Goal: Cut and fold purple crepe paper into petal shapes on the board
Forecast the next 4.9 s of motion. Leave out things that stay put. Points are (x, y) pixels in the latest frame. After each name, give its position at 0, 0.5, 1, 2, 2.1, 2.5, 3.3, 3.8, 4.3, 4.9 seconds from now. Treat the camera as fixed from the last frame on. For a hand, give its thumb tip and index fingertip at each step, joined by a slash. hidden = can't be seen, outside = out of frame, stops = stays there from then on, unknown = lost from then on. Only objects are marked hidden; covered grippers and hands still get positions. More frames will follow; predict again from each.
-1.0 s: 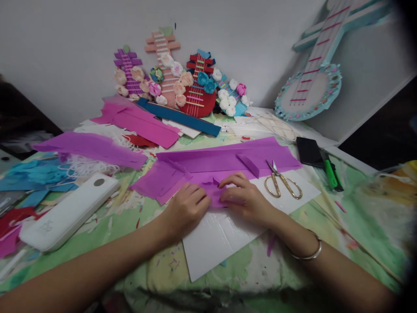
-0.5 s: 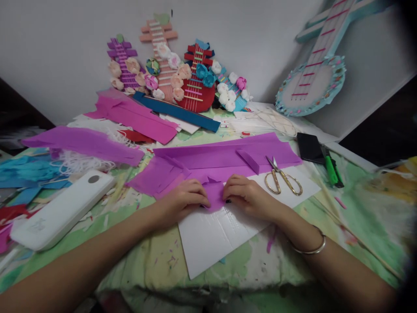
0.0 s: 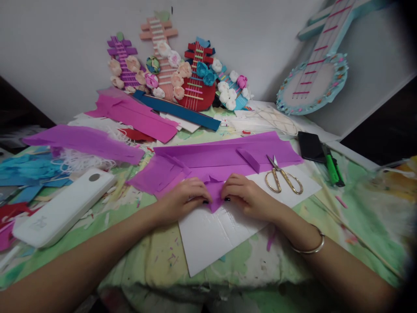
left hand: (207, 199)/(212, 206) (207, 198)/(213, 199) (206, 199)/(213, 194) (206, 198)/(214, 195) (206, 198)/(214, 196) (206, 198)/(213, 197) (208, 198)/(212, 201) (207, 199)/(208, 200) (208, 205)/(210, 205) (208, 210)/(214, 210)
right hand: (231, 195)/(221, 202) (219, 199)/(215, 199) (219, 199)/(215, 198) (218, 199)/(214, 199) (218, 199)/(214, 199) (218, 198)/(214, 199) (219, 199)/(215, 200) (219, 199)/(210, 204) (221, 198)/(211, 204) (221, 198)/(214, 197)

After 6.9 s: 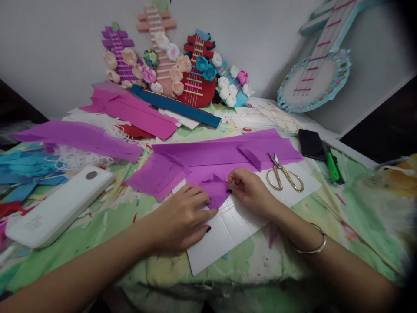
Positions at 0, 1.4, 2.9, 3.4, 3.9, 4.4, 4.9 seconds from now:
left hand: (207, 226)/(218, 213) (208, 219)/(216, 210) (198, 203)/(202, 199) (207, 192)/(210, 195) (200, 190)/(203, 191) (200, 195)/(204, 196) (201, 197)/(206, 197)
right hand: (233, 187)/(230, 185) (231, 209)/(213, 210) (224, 209)/(221, 213) (220, 199)/(218, 196) (232, 185)/(228, 190) (230, 189)/(222, 194) (228, 193)/(222, 195)

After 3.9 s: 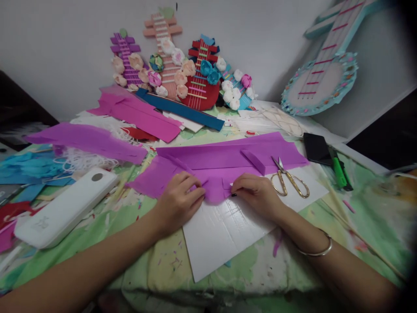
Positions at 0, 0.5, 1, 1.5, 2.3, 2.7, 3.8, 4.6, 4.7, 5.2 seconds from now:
left hand: (203, 194)/(206, 195) (203, 199)/(207, 200) (204, 201)/(209, 202) (203, 199)/(205, 202) (205, 197)/(204, 201) (204, 197)/(202, 203) (209, 197)/(213, 199) (204, 208)/(212, 202) (204, 208)/(210, 202) (201, 208)/(205, 202)
right hand: (235, 189)/(231, 195) (234, 194)/(225, 199) (231, 198)/(225, 200) (232, 197)/(229, 200) (232, 197)/(231, 201) (233, 197)/(230, 201) (231, 203)/(220, 205) (224, 208)/(220, 206) (226, 206)/(223, 208) (235, 206)/(233, 215)

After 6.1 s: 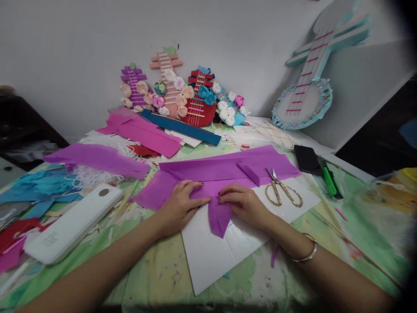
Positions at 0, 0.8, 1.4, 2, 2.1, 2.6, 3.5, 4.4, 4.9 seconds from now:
small purple crepe paper petal piece: (219, 213) (215, 200) (214, 205) stops
left hand: (197, 202)/(212, 200) (202, 205)/(210, 207) (205, 209)/(210, 212) (203, 210)/(205, 216) (203, 210)/(204, 216) (206, 213)/(206, 218) (204, 213)/(203, 218) (206, 218)/(213, 216) (207, 227)/(215, 215)
right hand: (231, 200)/(218, 203) (231, 198)/(225, 200) (226, 204)/(221, 207) (226, 208)/(227, 211) (226, 207)/(227, 211) (225, 208)/(228, 211) (225, 207)/(228, 211) (225, 205)/(223, 208) (222, 216)/(217, 220)

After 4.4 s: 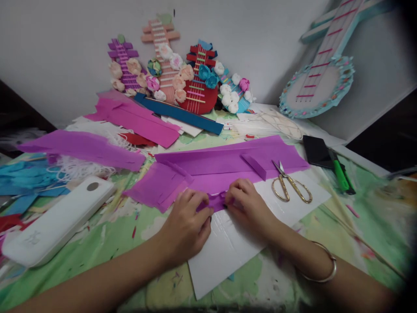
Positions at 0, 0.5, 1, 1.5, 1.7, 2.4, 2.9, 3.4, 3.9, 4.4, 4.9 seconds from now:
small purple crepe paper petal piece: (216, 202) (214, 201) (216, 203) (216, 203) (214, 200) (208, 194) (208, 198) (210, 198) stops
left hand: (208, 216)/(215, 213) (209, 225)/(218, 212) (208, 223)/(211, 217) (206, 208)/(206, 197) (208, 206)/(209, 191) (209, 205)/(213, 180) (208, 200)/(208, 190) (209, 198)/(201, 193) (205, 200)/(207, 191) (201, 202)/(203, 195) (199, 201)/(201, 197)
right hand: (229, 201)/(226, 204) (225, 214)/(220, 217) (238, 209)/(228, 217) (243, 195)/(235, 198) (231, 193)/(226, 190) (216, 185)/(215, 183) (214, 197)/(212, 185) (214, 197)/(214, 193) (223, 200)/(215, 192) (226, 200)/(223, 196) (227, 199)/(225, 197)

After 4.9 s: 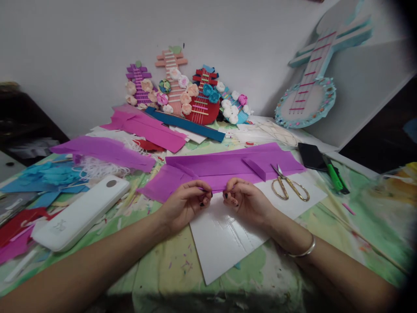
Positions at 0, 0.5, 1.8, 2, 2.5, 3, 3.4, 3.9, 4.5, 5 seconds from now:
small purple crepe paper petal piece: (218, 190) (216, 190) (214, 188) (215, 193) (220, 194) (223, 192) (226, 191) stops
left hand: (207, 194)/(209, 190) (211, 189)/(207, 193) (217, 194)/(207, 182) (218, 198)/(205, 186) (213, 199)/(210, 192) (211, 199)/(225, 200) (211, 199)/(227, 201) (212, 201)/(229, 200) (211, 200)/(228, 198) (211, 201)/(228, 202)
right hand: (231, 193)/(230, 190) (229, 191)/(229, 193) (217, 198)/(218, 189) (221, 196)/(217, 180) (226, 195)/(226, 191) (231, 194)/(234, 192) (233, 194)/(236, 193) (232, 194)/(239, 195) (233, 194)/(237, 195) (235, 194)/(241, 194)

